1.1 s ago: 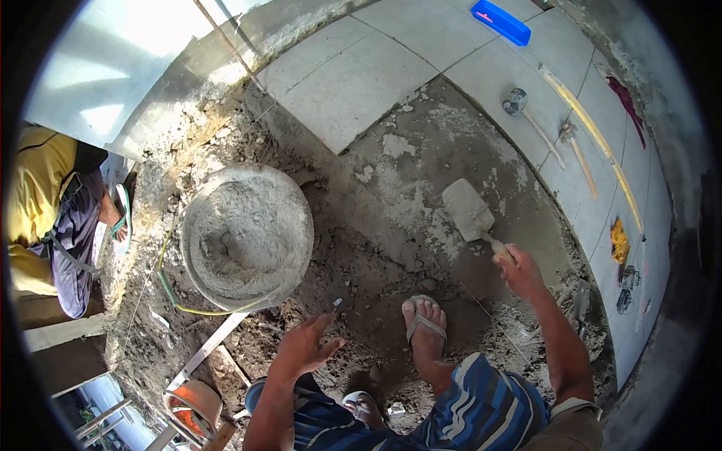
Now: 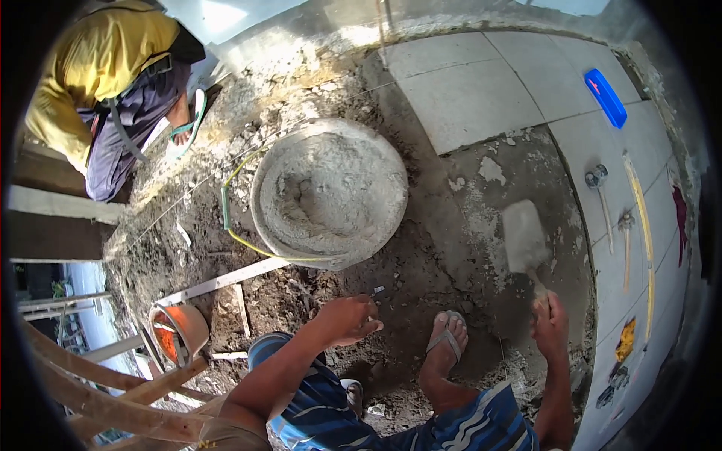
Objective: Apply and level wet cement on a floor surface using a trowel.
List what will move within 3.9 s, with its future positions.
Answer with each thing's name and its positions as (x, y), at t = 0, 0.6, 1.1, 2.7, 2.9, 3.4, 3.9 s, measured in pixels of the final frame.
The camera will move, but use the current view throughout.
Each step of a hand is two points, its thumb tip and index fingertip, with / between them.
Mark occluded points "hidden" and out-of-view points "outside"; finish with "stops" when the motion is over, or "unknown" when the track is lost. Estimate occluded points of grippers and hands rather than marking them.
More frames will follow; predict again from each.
wooden-handled cement trowel: (530, 262) (354, 213) (365, 229) stops
long rectangular finishing float: (575, 386) (575, 386) (580, 400) (562, 148) (538, 159) stops
left hand: (376, 328)/(373, 313) (359, 311)/(363, 297) (382, 326)/(379, 317) (369, 313)/(364, 295) stops
right hand: (533, 301)/(533, 297) (355, 266)/(360, 241) (562, 397)/(570, 402) (537, 159)/(548, 162) (526, 179)/(537, 177) (522, 180)/(532, 182) (536, 163)/(539, 180)

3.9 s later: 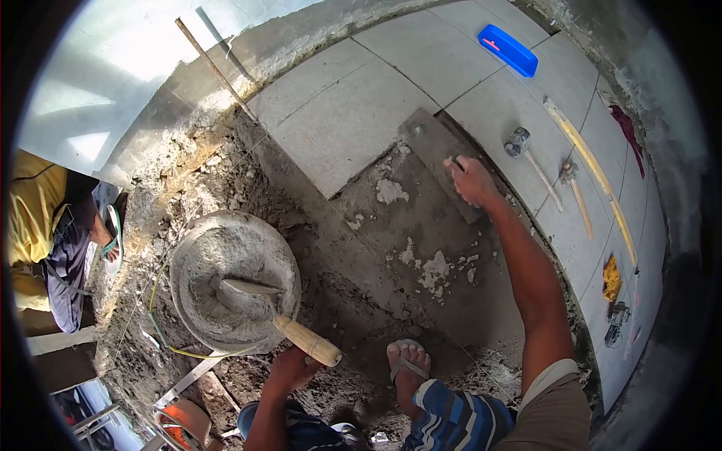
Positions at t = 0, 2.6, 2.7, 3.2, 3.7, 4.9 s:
long rectangular finishing float: (446, 165) (327, 179) (334, 186) (403, 126) (312, 216) (357, 187)
left hand: (323, 363)/(314, 349) outside outside outside outside/(262, 448) outside
right hand: (450, 158)/(460, 174) (341, 207)/(344, 204) (320, 213)/(330, 214) (393, 175)/(403, 185) (310, 259)/(320, 256) (337, 291)/(366, 287)

